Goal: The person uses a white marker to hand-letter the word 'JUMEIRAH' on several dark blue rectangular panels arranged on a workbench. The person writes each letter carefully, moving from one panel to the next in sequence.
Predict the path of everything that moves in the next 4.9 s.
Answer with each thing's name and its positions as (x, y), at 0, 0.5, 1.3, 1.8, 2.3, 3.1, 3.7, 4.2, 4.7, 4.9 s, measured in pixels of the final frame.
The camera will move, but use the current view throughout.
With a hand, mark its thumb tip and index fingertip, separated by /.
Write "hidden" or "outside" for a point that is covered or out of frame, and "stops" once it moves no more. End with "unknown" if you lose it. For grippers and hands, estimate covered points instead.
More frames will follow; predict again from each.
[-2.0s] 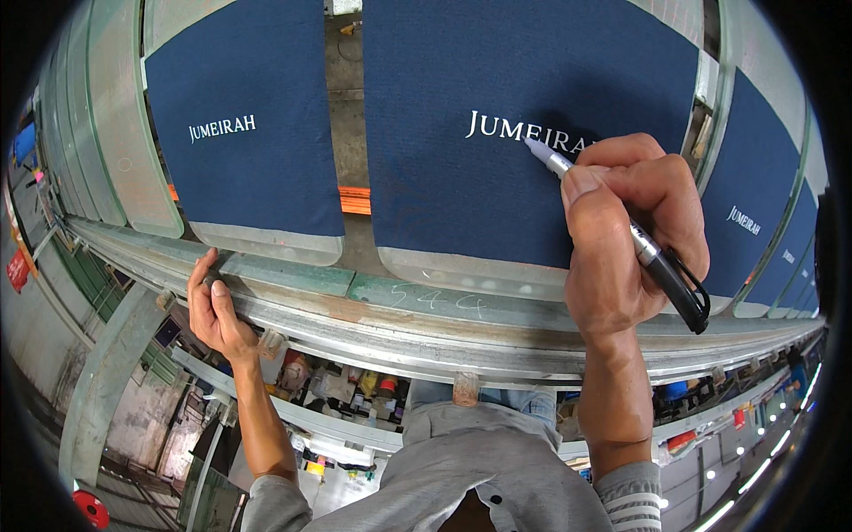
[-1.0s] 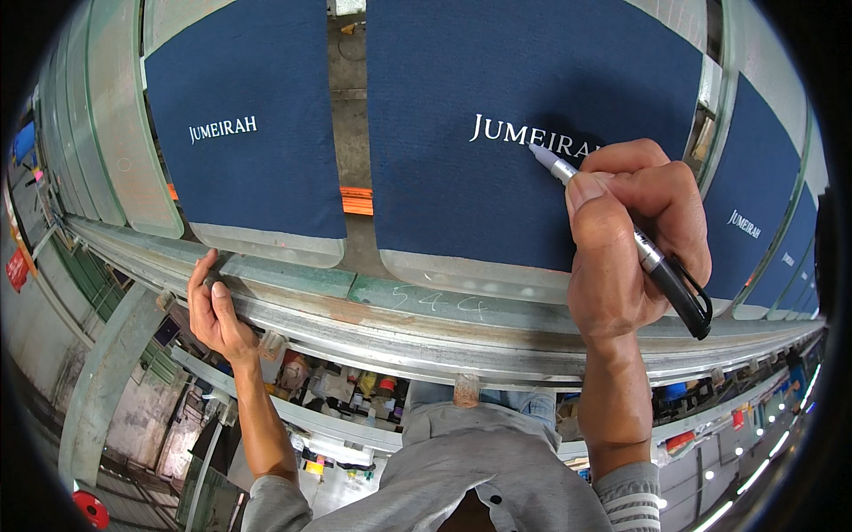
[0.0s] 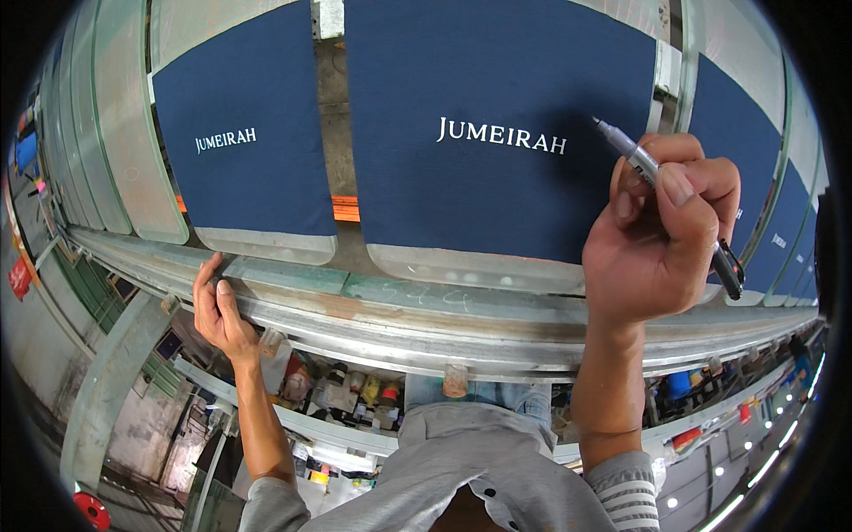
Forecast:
black and silver marker pen: (674, 193) (661, 204) (601, 218) (600, 218) (601, 219) (600, 219) (620, 220) (608, 219) stops
right hand: (674, 181)/(679, 180) (645, 179)/(660, 181) (557, 177)/(571, 181) (554, 178)/(567, 182) (556, 174)/(572, 183) (557, 177)/(573, 185) (581, 175)/(595, 188) (568, 175)/(581, 186) stops

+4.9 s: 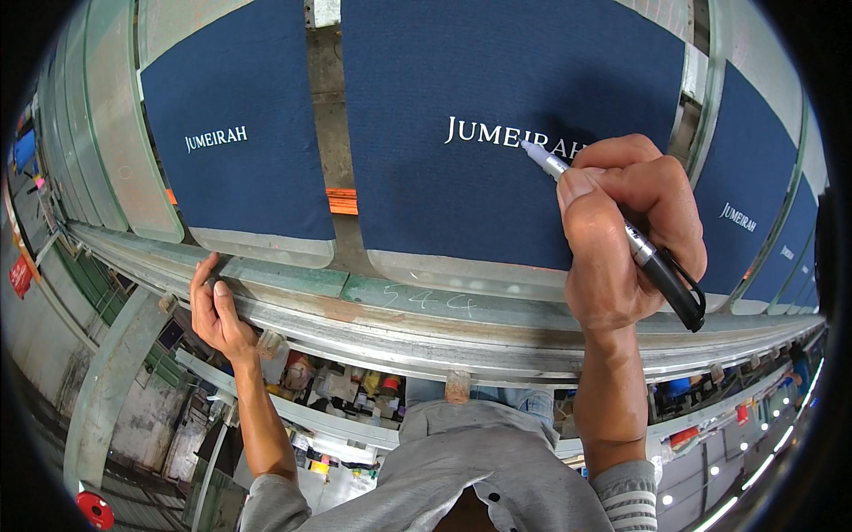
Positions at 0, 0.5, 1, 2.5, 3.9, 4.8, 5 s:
right hand: (580, 185)/(597, 195) (580, 184)/(596, 194) (582, 185)/(600, 197) (598, 190)/(611, 203) (587, 188)/(600, 200) stops

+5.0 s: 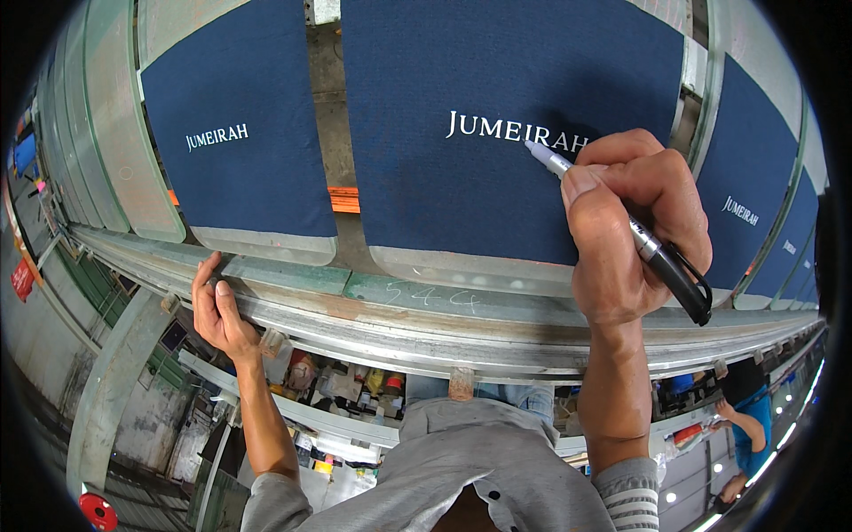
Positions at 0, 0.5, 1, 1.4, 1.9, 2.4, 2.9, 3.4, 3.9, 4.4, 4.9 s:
black and silver marker pen: (632, 229) (632, 230) (661, 232) (639, 225) stops
right hand: (587, 181)/(603, 189) (590, 186)/(603, 193) (628, 186)/(639, 192) (598, 176)/(611, 188) (597, 176)/(610, 188) (597, 174)/(611, 189) (596, 178)/(613, 189) (599, 177)/(613, 191) (597, 178)/(615, 191) (598, 183)/(615, 192) (601, 185)/(613, 191)

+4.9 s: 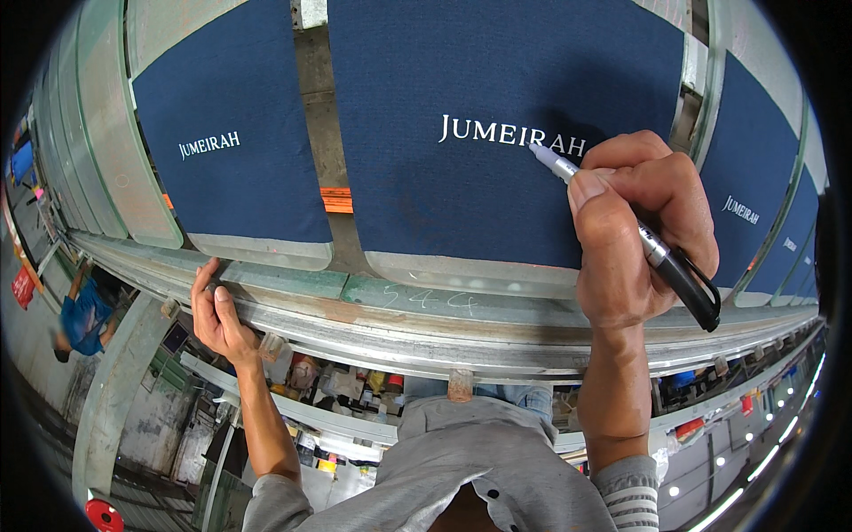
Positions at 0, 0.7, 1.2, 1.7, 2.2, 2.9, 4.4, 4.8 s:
black and silver marker pen: (639, 233) (639, 233) (642, 233) (644, 232) (668, 217) (645, 235) stops

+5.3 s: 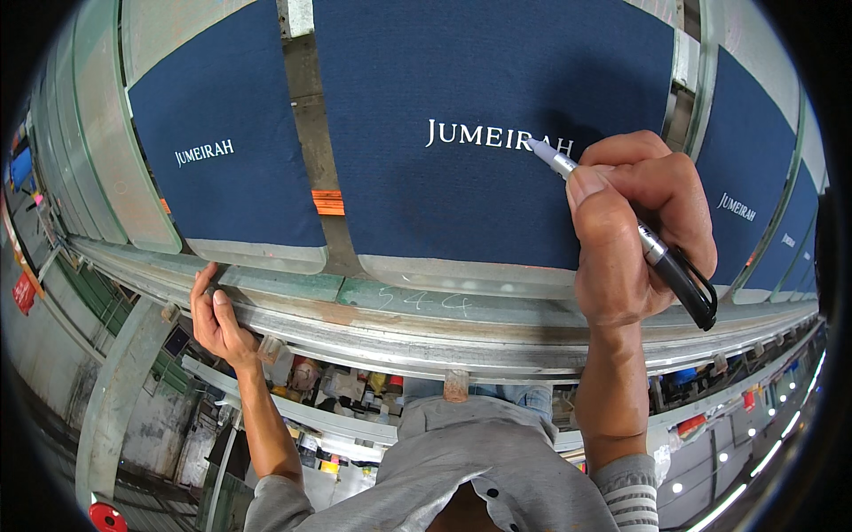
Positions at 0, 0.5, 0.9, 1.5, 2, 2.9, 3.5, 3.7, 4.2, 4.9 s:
black and silver marker pen: (636, 230) (638, 232) (655, 227) (681, 230) (691, 216) (692, 214) (674, 228) stops
right hand: (593, 181)/(607, 192) (596, 184)/(610, 194) (629, 184)/(639, 193) (662, 191)/(666, 203) (675, 181)/(680, 193) (684, 182)/(679, 188) (648, 187)/(644, 189) stops

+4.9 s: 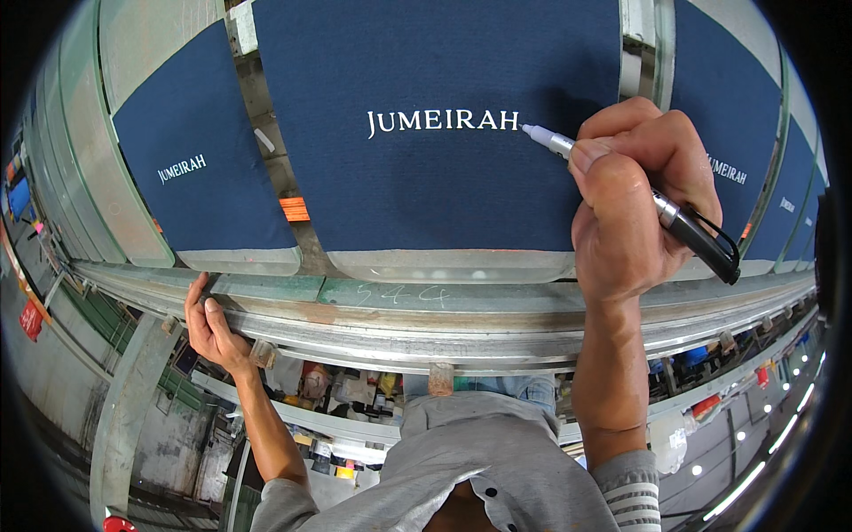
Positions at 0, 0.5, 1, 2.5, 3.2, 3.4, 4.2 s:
right hand: (607, 154)/(604, 161) (607, 157)/(607, 159) (607, 157)/(607, 159) (615, 157)/(616, 161) (613, 149)/(615, 158) (623, 145)/(625, 159) (620, 143)/(624, 160)

